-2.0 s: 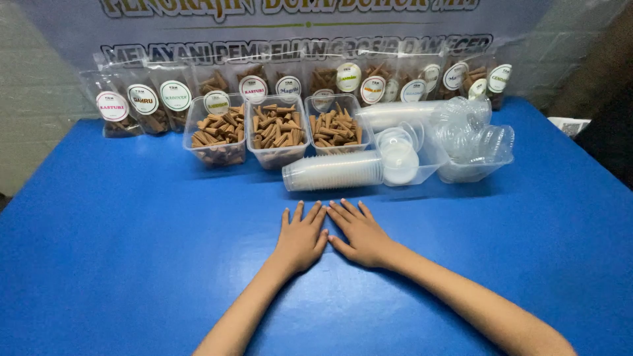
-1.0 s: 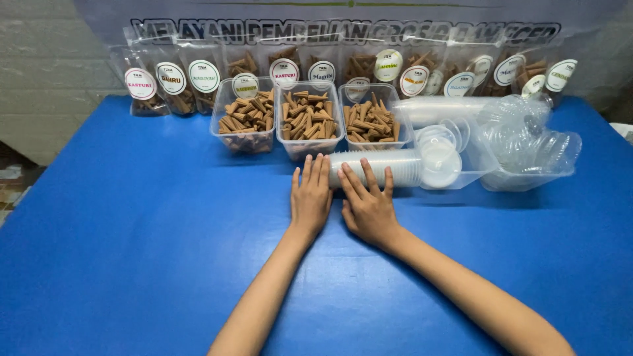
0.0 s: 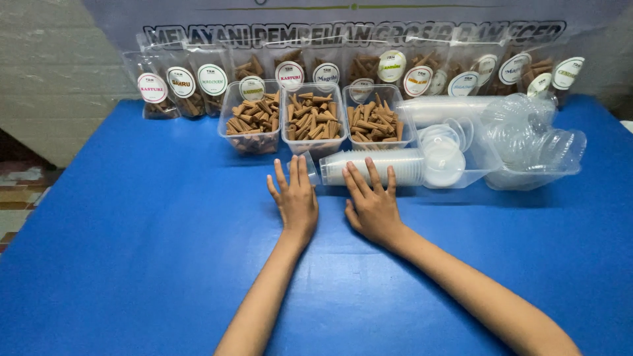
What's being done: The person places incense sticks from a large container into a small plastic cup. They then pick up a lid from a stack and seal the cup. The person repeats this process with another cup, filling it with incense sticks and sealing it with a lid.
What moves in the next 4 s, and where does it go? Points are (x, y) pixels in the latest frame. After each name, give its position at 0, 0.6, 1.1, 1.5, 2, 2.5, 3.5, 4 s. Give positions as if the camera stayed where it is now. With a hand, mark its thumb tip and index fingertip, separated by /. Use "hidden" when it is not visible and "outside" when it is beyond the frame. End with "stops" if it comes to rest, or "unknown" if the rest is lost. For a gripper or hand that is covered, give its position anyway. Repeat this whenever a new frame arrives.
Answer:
small clear plastic cup: (308, 169) (299, 172) (321, 185) (324, 197) (319, 200) (301, 198) (283, 184) (278, 182)
left hand: (311, 189)/(302, 158) (313, 189)/(279, 168) (335, 206)/(298, 173) (334, 219)/(308, 181) (323, 221)/(303, 185) (307, 219)/(285, 185) (290, 200)/(265, 168) (287, 201)/(260, 169)
right hand: (350, 201)/(343, 170) (348, 201)/(338, 174) (345, 201)/(342, 175) (340, 208)/(334, 183) (335, 211)/(327, 188) (320, 208)/(308, 187) (294, 197)/(295, 166) (286, 173)/(280, 149)

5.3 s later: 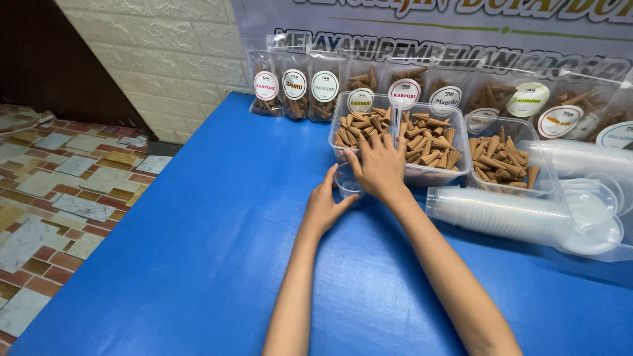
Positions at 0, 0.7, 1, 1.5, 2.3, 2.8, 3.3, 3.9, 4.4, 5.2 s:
brown incense cone: hidden (357, 162) (348, 184) (347, 184) (348, 186) (350, 189) (350, 189) (350, 189) (350, 189) hidden
brown incense cone: hidden hidden hidden hidden hidden hidden hidden (358, 151) (356, 152) (351, 182)
right hand: (345, 151)/(361, 148) (353, 165)/(351, 158) (355, 185)/(354, 184) (350, 187)/(350, 184) (350, 187)/(350, 184) (351, 159)/(348, 156) (338, 151)/(349, 150) (346, 149)/(352, 144) (353, 153)/(355, 147) (349, 184)/(357, 179)

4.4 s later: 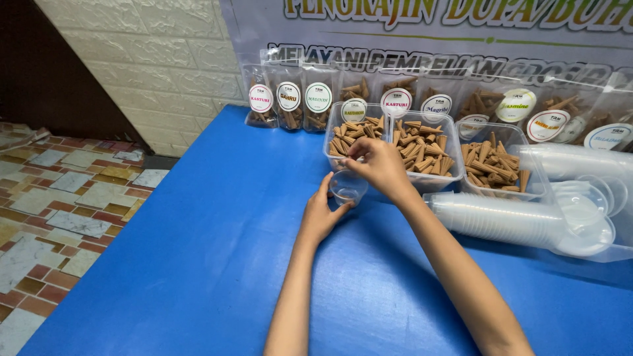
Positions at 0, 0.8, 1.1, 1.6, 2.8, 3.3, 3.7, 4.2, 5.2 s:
brown incense cone: (348, 161) (345, 190) (344, 191) (344, 191) (347, 191) (347, 191) (347, 191) hidden hidden
brown incense cone: hidden hidden hidden hidden (360, 152) (363, 144) (353, 170) (348, 188) (347, 190)
right hand: (345, 162)/(347, 156) (344, 192)/(351, 187) (343, 194)/(352, 189) (340, 188)/(349, 185) (349, 153)/(354, 154) (356, 147)/(357, 138) (353, 176)/(354, 170) (349, 194)/(349, 188) (341, 153)/(348, 155)

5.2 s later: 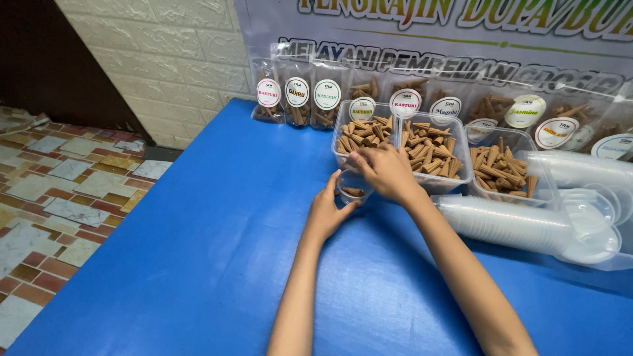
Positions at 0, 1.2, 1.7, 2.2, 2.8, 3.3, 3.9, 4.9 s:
small clear plastic cup: (354, 188) (352, 187) (354, 188) (352, 188) (355, 187) (361, 198) (398, 221) (588, 292)
left hand: (360, 202)/(339, 169) (359, 203)/(338, 169) (360, 204)/(339, 171) (358, 204)/(340, 171) (358, 205)/(342, 173) (363, 216)/(350, 180) (396, 242)/(384, 201) (575, 318)/(575, 263)
right hand: (350, 153)/(355, 155) (341, 149)/(357, 170) (350, 145)/(352, 143) (355, 193)/(358, 189) (351, 188)/(359, 165) (370, 190)/(372, 173) (410, 218)/(414, 200) (619, 294)/(623, 278)

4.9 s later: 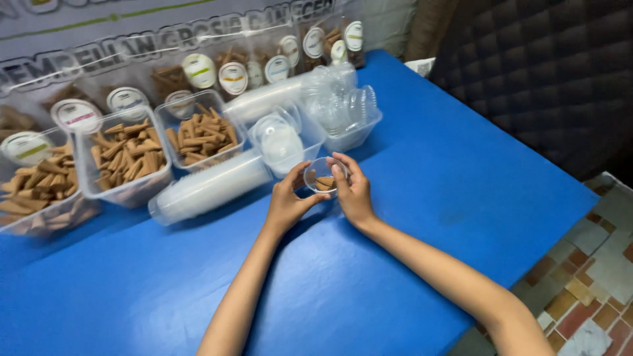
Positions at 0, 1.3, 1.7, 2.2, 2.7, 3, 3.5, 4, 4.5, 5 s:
small clear plastic cup: (324, 176) (307, 183) (305, 187) (304, 184) (305, 185) (304, 184) (301, 185) (278, 192) (153, 232) (138, 225)
clear round plastic lid: hidden hidden hidden hidden (285, 130) (283, 131) (278, 129) (245, 178) (124, 223) (116, 205)
left hand: (329, 198)/(309, 162) (312, 203)/(290, 169) (309, 206)/(290, 169) (309, 206)/(290, 167) (309, 207)/(290, 168) (308, 206)/(289, 167) (305, 205)/(286, 167) (282, 213)/(261, 181) (169, 249)/(126, 222) (158, 239)/(110, 217)
right hand: (335, 167)/(333, 153) (314, 175)/(314, 160) (282, 124)/(281, 112) (270, 150)/(267, 114) (275, 142)/(267, 120) (270, 133)/(279, 123) (270, 111)/(282, 117) (233, 159)/(237, 162) (104, 205)/(113, 208) (107, 181)/(109, 185)

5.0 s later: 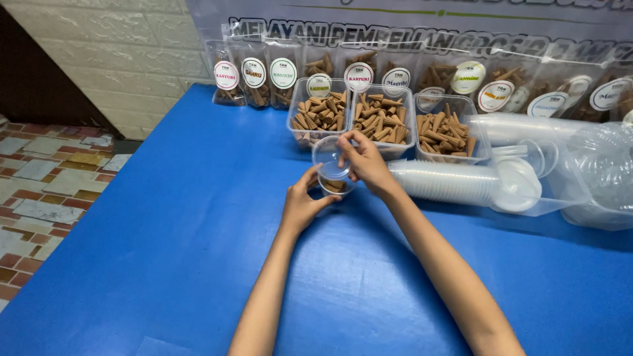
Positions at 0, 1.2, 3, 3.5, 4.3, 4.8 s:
clear round plastic lid: (333, 157) (346, 172) (335, 164) stops
left hand: (341, 200)/(322, 163) (340, 162)/(340, 158) (319, 156)/(321, 153) (321, 157)/(322, 154) (322, 158)/(324, 153) (326, 163)/(328, 159)
right hand: (341, 137)/(337, 141) (355, 166)/(340, 141) unknown

